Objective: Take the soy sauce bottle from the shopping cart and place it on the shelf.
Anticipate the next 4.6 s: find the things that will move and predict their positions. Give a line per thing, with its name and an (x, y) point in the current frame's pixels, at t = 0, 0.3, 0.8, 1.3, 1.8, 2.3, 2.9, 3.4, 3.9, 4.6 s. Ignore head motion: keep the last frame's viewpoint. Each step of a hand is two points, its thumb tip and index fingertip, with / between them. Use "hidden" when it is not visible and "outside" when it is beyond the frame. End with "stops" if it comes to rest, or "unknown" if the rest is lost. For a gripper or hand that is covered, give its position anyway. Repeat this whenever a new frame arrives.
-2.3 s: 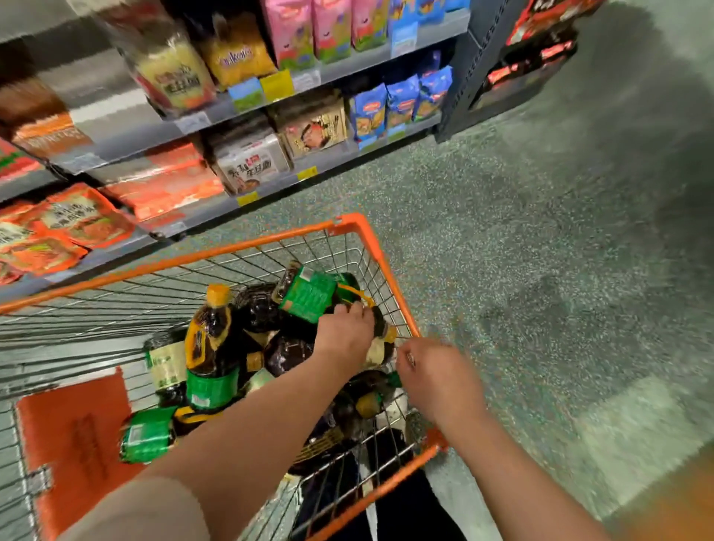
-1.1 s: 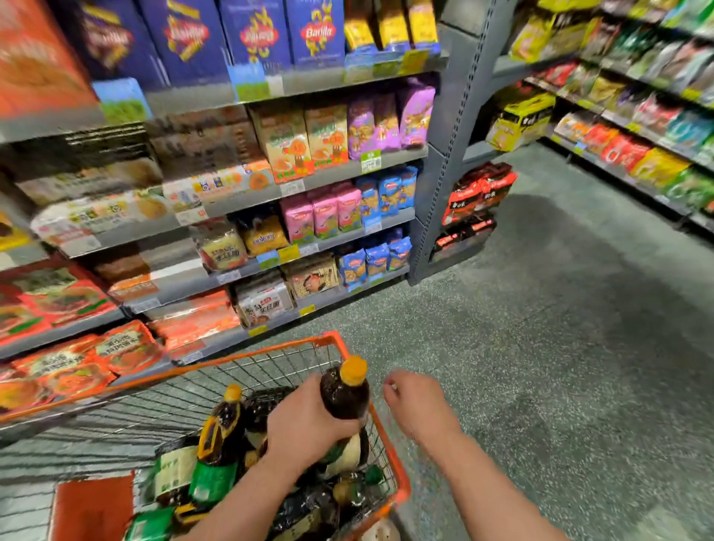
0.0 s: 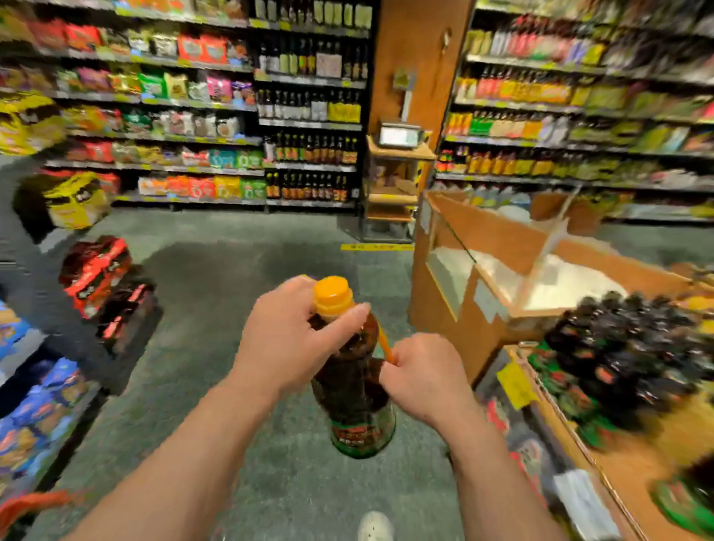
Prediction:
yellow-capped soy sauce bottle with green label: (351, 377) (543, 469) outside (656, 485) (643, 493) (663, 473) (658, 453) stops
left hand: (379, 308)/(341, 326) (668, 425)/(569, 386) outside outside outside outside (571, 440)/(530, 436) outside outside outside
right hand: (395, 369)/(431, 380) (639, 491)/(666, 521) outside outside outside outside (581, 495)/(585, 500) outside outside outside

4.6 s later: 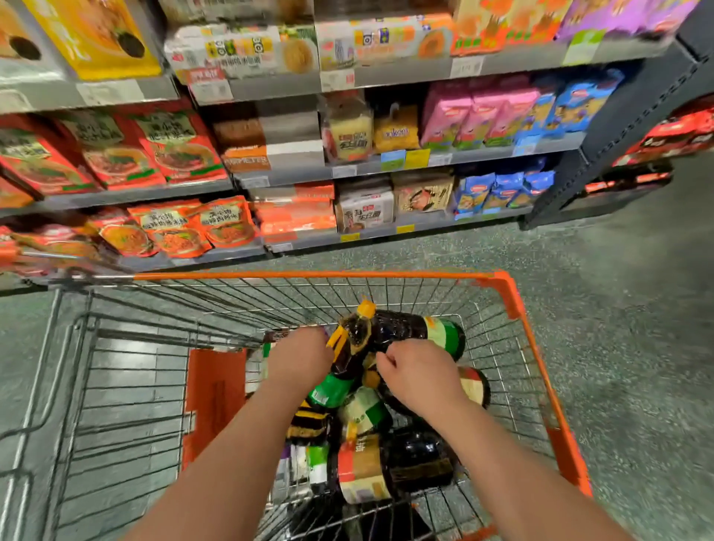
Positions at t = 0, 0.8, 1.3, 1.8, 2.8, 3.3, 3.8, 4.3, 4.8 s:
yellow-capped soy sauce bottle with green label: (347, 357) (363, 358) (518, 420) outside hidden hidden hidden hidden hidden
left hand: (328, 345)/(324, 347) (365, 359)/(342, 375) (573, 393)/(515, 370) unknown
right hand: (376, 347)/(394, 370) (367, 371)/(368, 381) (539, 441)/(561, 484) unknown

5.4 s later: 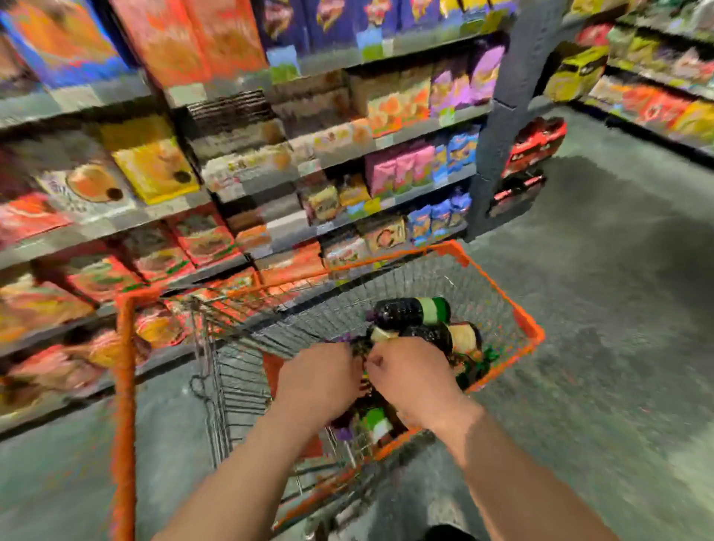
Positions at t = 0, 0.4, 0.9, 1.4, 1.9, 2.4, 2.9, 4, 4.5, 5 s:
yellow-capped soy sauce bottle with green label: hidden (345, 359) (347, 385) (359, 391) (366, 368) (459, 367) outside hidden hidden hidden
left hand: (355, 355)/(343, 358) (327, 358)/(319, 366) (324, 376)/(325, 382) (325, 371)/(324, 378) (393, 299)/(374, 302) (538, 288)/(499, 272) unknown
right hand: (369, 351)/(374, 360) (353, 322)/(360, 331) (358, 374)/(358, 374) (363, 375)/(361, 382) (404, 356)/(394, 352) (487, 363)/(495, 375) outside unknown

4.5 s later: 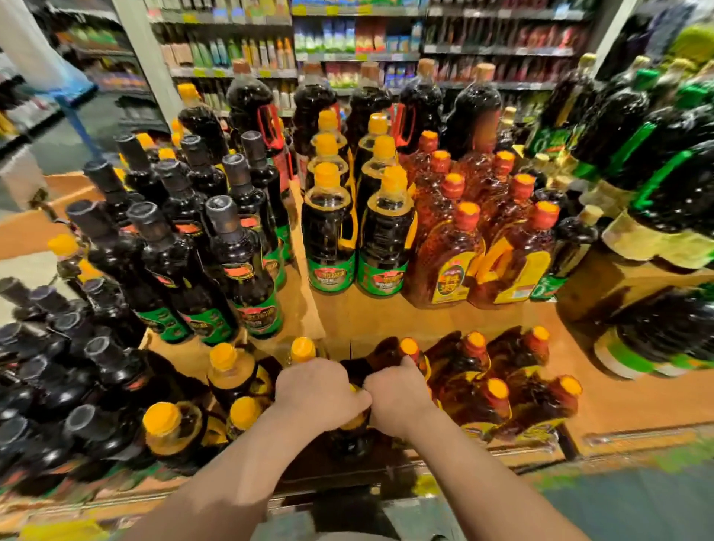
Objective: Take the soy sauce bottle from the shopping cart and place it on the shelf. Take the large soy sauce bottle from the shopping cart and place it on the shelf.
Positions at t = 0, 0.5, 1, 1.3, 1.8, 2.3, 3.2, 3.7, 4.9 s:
yellow-capped soy sauce bottle with green label: (351, 429) (357, 425) (342, 384) (342, 384) hidden hidden hidden hidden hidden
left hand: (370, 384)/(332, 397) (360, 367)/(330, 389) outside unknown
right hand: (379, 399)/(383, 408) (382, 388)/(383, 386) outside outside unknown

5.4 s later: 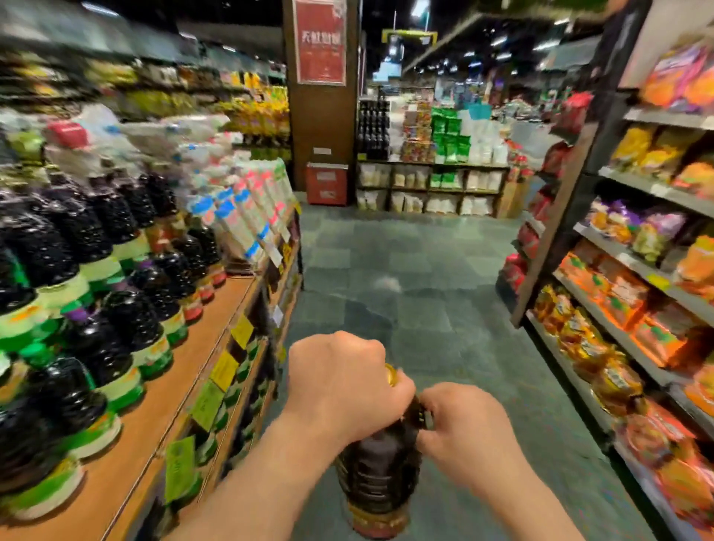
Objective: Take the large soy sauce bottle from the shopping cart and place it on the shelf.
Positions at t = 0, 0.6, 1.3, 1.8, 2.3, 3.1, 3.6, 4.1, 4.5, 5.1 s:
large gold-capped soy sauce bottle with red and gold label: (379, 457) (294, 275) (247, 234) (233, 236) (237, 241) hidden hidden hidden hidden hidden
left hand: (397, 395)/(359, 391) (291, 219)/(264, 229) (242, 189)/(227, 192) (225, 206)/(217, 215) (228, 216)/(217, 223) (262, 210)/(272, 216) (378, 266)/(394, 272) (428, 366)/(453, 371) outside unknown
right hand: (422, 434)/(440, 426) (301, 248)/(307, 249) (245, 210)/(241, 212) (230, 222)/(228, 224) (230, 229)/(231, 228) (263, 205)/(259, 211) (380, 257)/(384, 268) (420, 369)/(435, 377) outside unknown

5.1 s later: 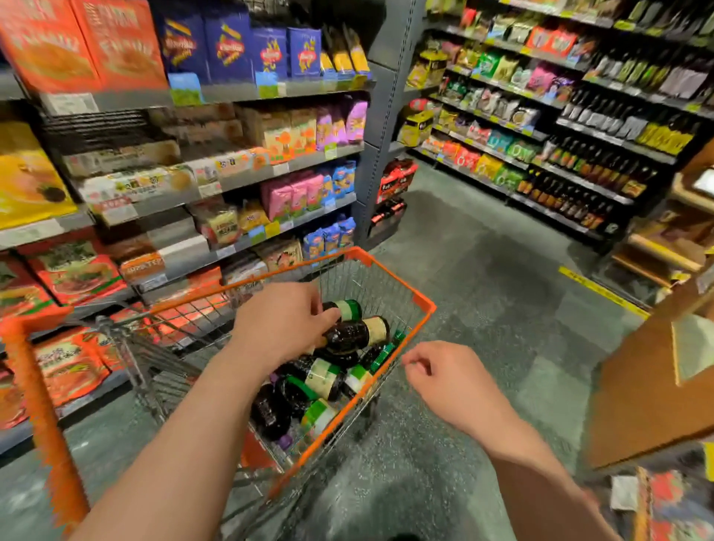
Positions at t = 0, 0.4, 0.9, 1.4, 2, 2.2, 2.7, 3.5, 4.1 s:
large gold-capped soy sauce bottle with red and gold label: (355, 336) (355, 336) (355, 336) (346, 338) (353, 327) (356, 298) (332, 268) outside hidden
left hand: (340, 305)/(313, 317) (324, 283)/(308, 290) (318, 293)/(307, 302) (320, 328)/(320, 348) (337, 309)/(339, 322) (351, 284)/(346, 294) (332, 233)/(318, 247) unknown
right hand: (413, 360)/(400, 363) (370, 287)/(366, 292) (346, 278)/(349, 284) (337, 315)/(346, 318) (351, 304)/(355, 305) (354, 291)/(358, 292) (317, 252)/(307, 260) outside unknown

